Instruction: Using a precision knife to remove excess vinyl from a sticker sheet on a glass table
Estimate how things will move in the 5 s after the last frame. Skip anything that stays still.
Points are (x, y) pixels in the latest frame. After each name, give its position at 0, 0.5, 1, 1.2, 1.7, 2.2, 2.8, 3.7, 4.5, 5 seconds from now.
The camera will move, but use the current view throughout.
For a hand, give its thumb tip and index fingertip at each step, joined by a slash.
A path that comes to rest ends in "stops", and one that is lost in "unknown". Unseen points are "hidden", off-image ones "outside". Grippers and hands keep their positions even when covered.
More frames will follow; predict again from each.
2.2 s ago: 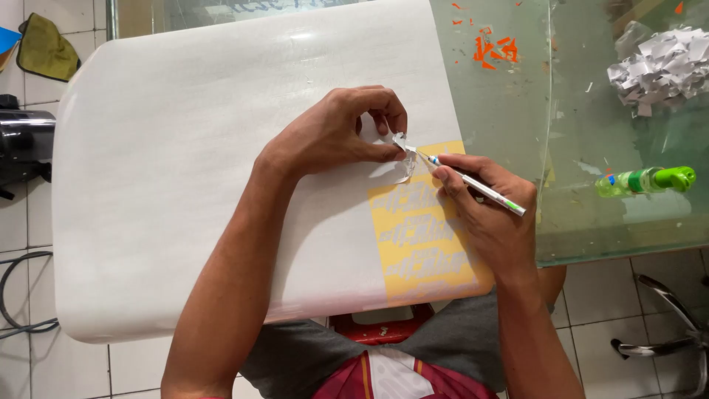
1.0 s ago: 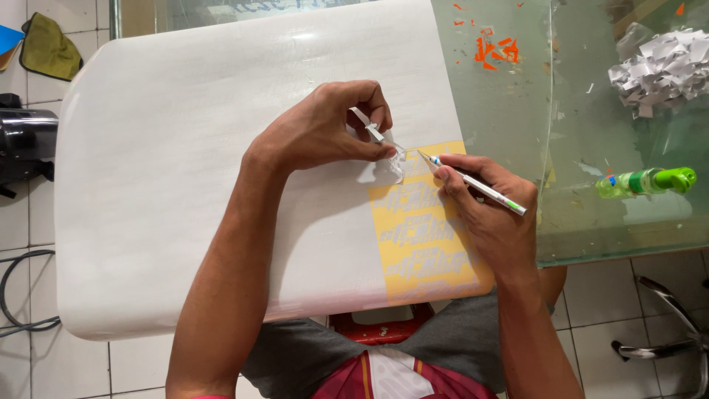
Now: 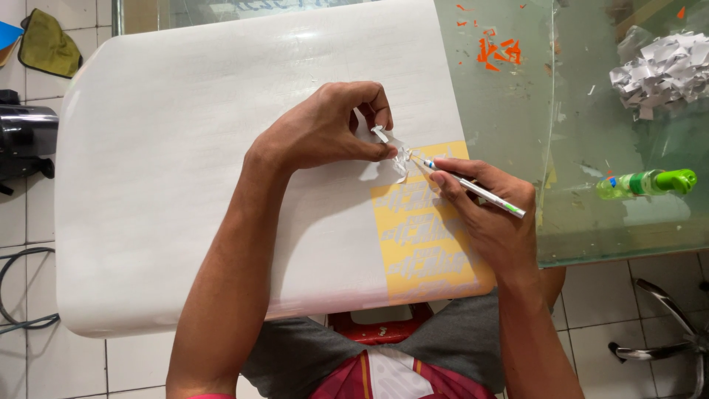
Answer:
left hand: (388, 158)/(380, 133) (397, 160)/(392, 133) (400, 162)/(392, 136) (399, 161)/(391, 135) (399, 159)/(393, 134) (394, 158)/(388, 132) (394, 158)/(387, 132) (381, 155)/(374, 128) (377, 161)/(364, 141) (367, 141)/(361, 138)

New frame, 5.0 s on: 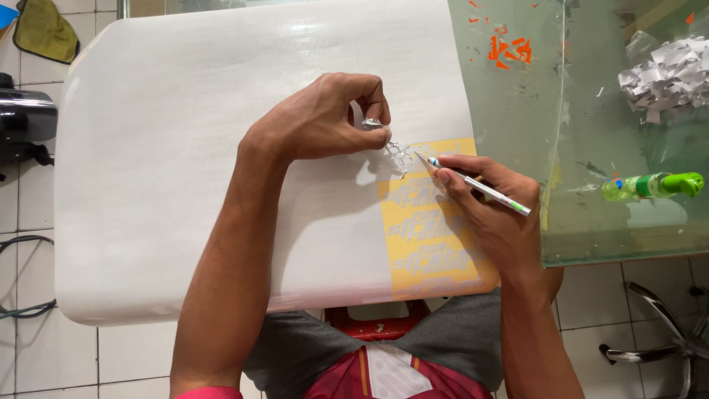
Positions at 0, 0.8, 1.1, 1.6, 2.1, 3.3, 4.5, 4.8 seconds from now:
right hand: (445, 173)/(441, 162) (445, 177)/(439, 172) (445, 176)/(439, 167) (442, 177)/(437, 166) (448, 178)/(443, 176) (436, 187)/(431, 178) stops

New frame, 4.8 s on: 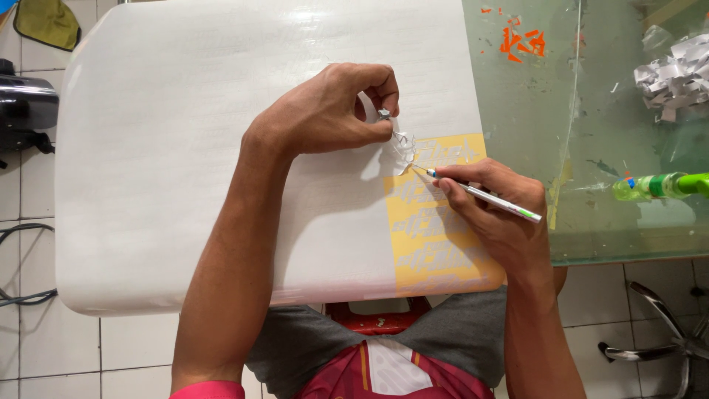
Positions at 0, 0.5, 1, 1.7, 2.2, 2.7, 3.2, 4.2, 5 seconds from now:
white precision knife: (479, 193) (476, 192) (481, 194) (484, 181) (484, 178) (484, 178) (484, 178) (481, 178) (490, 186)
left hand: (379, 127)/(383, 120) (378, 127)/(383, 121) (377, 122)/(382, 118) (396, 109)/(385, 97) (393, 120)/(398, 103) (392, 115)/(405, 105) (388, 117)/(415, 99) (396, 118)/(412, 105) (376, 111)/(392, 120)
right hand: (445, 181)/(439, 173) (444, 181)/(436, 174) (447, 181)/(444, 173) (454, 166)/(449, 158) (454, 161)/(447, 157) (453, 162)/(449, 156) (454, 163)/(448, 156) (452, 165)/(446, 152) (460, 169)/(454, 162)

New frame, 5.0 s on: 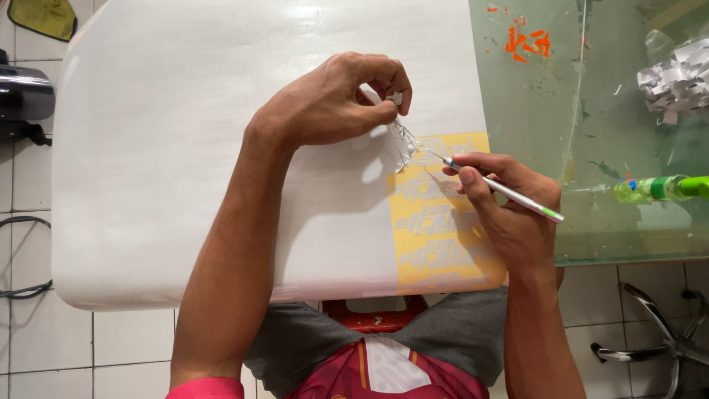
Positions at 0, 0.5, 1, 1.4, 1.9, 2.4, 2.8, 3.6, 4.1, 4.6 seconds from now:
white precision knife: (495, 185) (489, 200) (478, 189) (469, 190) (469, 190) (472, 187) (469, 182) (470, 173) (477, 183) (472, 181)
white strip of excess vinyl: (400, 127) (397, 124) (394, 123) (394, 122) (395, 121) (396, 115) (395, 113) (395, 123) (392, 117) (387, 117)
left hand: (383, 107)/(398, 116) (383, 95)/(392, 112) (380, 91)/(393, 103) (380, 91)/(393, 103) (380, 90)/(392, 102) (391, 78)/(399, 87) (398, 77)/(406, 90) (397, 94)/(410, 105) (392, 83)/(406, 105) (390, 83)/(406, 106)
right hand: (465, 167)/(459, 160) (452, 183)/(443, 180) (446, 178)/(442, 169) (440, 185)/(433, 169) (439, 184)/(433, 170) (443, 179)/(438, 166) (444, 176)/(438, 161) (447, 164)/(442, 158) (449, 172)/(445, 164) (448, 176)/(444, 161)

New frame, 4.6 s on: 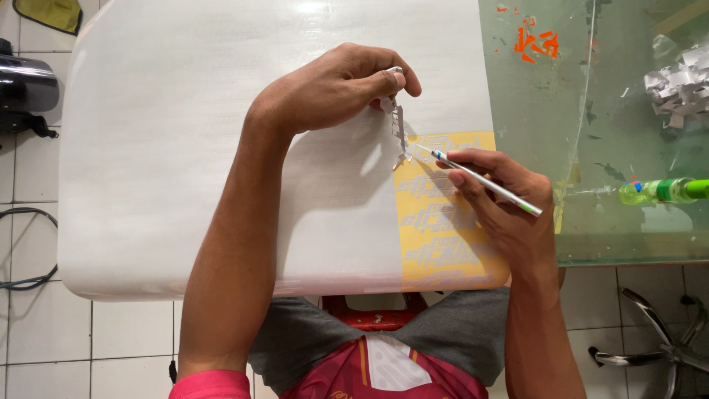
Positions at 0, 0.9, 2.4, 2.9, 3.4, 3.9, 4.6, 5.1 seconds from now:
white precision knife: (480, 178) (469, 183) (465, 183) (461, 182) (461, 181) (460, 181) (481, 177) (462, 183)
white strip of excess vinyl: (397, 113) (393, 107) (388, 104) (387, 109) (387, 108) (388, 109) (386, 71) (486, 100)
left hand: (401, 79)/(415, 103) (394, 58)/(414, 76) (396, 63)/(412, 85) (395, 90)/(416, 89) (389, 88)/(414, 83) (393, 87)/(413, 79) (387, 72)/(412, 47) (476, 129)/(523, 33)
right hand: (456, 174)/(452, 158) (445, 180)/(443, 166) (446, 179)/(440, 162) (442, 183)/(435, 163) (443, 180)/(437, 161) (441, 182)/(435, 162) (459, 170)/(454, 155) (448, 176)/(436, 160)

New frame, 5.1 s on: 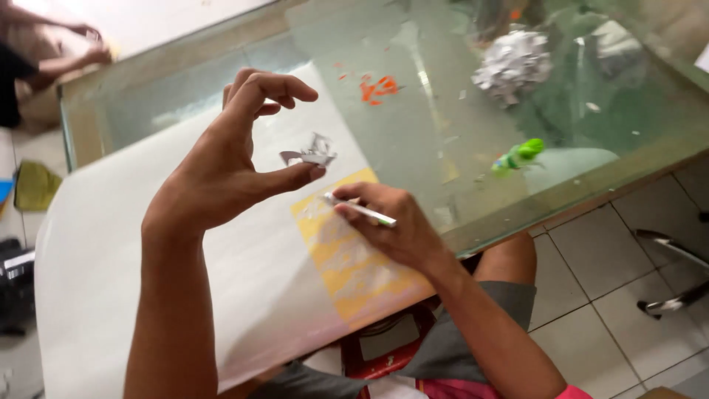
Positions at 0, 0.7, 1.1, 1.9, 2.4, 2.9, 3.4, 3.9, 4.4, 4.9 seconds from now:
white precision knife: (360, 209) hidden hidden hidden hidden hidden (384, 205) (413, 168) (415, 169) (427, 165)
white strip of excess vinyl: (312, 152) (543, 45) (552, 54) hidden hidden hidden hidden hidden hidden hidden
left hand: (318, 173)/(313, 101) (527, 53)/(539, 36) (509, 58)/(540, 56) (513, 68)/(527, 68) (516, 65)/(533, 64) (517, 65)/(523, 47) (503, 54)/(513, 47) unknown
right hand: (342, 208)/(336, 196) (372, 209)/(382, 213) (376, 209)/(393, 212) (368, 207)/(370, 215) (370, 209)/(372, 217) (368, 202)/(375, 216) (378, 207)/(380, 213) (395, 157)/(393, 139) (398, 158)/(400, 148) (419, 153)/(419, 148)

